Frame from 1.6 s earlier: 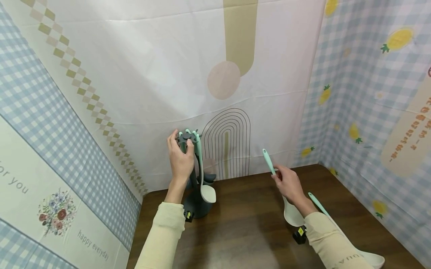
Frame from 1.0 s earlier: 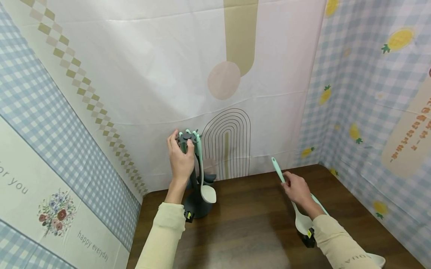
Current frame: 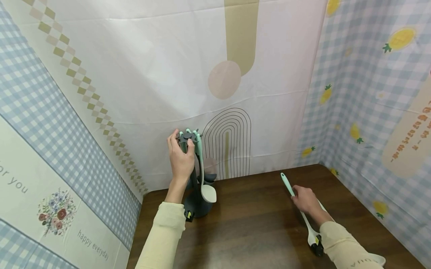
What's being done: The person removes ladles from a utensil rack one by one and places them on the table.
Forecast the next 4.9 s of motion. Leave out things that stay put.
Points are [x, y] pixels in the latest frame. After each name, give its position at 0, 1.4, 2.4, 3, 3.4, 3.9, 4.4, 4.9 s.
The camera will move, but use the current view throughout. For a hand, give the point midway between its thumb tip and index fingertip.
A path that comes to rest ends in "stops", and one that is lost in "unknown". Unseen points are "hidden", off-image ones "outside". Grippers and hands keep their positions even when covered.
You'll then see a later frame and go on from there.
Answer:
white ladle with mint handle: [302, 213] [308, 222] [310, 224] [310, 225] [314, 228] stops
right hand: [294, 193] [301, 209] [302, 209] [303, 208] [299, 203] [291, 192] [284, 181] [270, 173]

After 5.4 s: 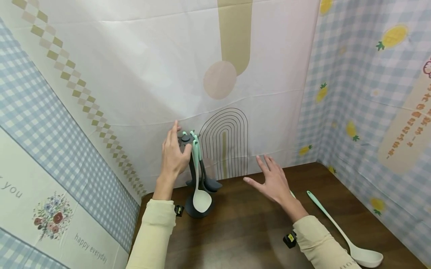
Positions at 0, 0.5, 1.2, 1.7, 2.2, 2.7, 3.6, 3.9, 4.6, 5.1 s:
white ladle with mint handle: [197, 176] [197, 176] [197, 176] [197, 176] [193, 178] [191, 179] [200, 186] [202, 187] [204, 186] [205, 186]
right hand: [253, 167] [236, 166] [218, 165] [208, 166] [195, 167] [192, 172] [198, 175] [200, 175] stops

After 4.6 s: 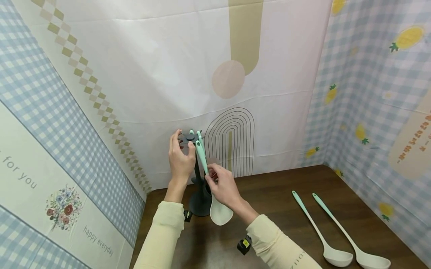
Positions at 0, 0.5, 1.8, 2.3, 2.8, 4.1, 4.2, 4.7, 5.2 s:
white ladle with mint handle: [210, 184] [211, 184] [222, 182] [229, 184] [236, 187] [262, 197] [264, 198] [276, 206] [284, 215]
right hand: [207, 173] [208, 173] [218, 171] [227, 172] [233, 175] [258, 183] [261, 184] [272, 189] [279, 197]

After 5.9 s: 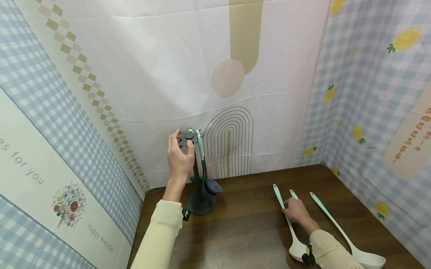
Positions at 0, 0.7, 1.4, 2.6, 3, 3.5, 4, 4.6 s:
right hand: [284, 207] [288, 215] [285, 215] [277, 199] [270, 191] [265, 185] [263, 182] [253, 179]

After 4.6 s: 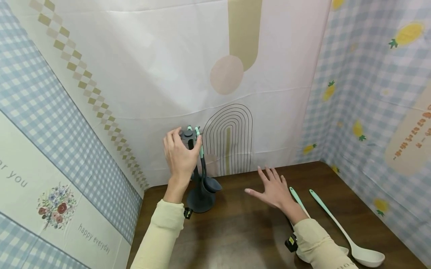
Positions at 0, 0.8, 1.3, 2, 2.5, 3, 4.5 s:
dark gray ladle with mint handle: [203, 165] [203, 165] [203, 165] [203, 165] [203, 165] [197, 171] [194, 175]
left hand: [193, 132] [182, 132] [177, 130] [184, 132] [182, 132] stops
right hand: [255, 178] [243, 169] [239, 166] [214, 156] [197, 151] [193, 153] [192, 147]

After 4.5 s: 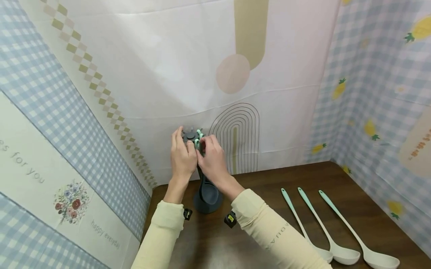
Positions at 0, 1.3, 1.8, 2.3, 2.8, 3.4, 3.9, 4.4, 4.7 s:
dark gray ladle with mint handle: [202, 175] [206, 176] [206, 176] [208, 181] [214, 190] [222, 189] [229, 187] [235, 186] [237, 186]
right hand: [199, 146] [202, 148] [206, 149] [208, 157] [212, 161] [218, 158] [223, 156] [228, 154] [230, 154]

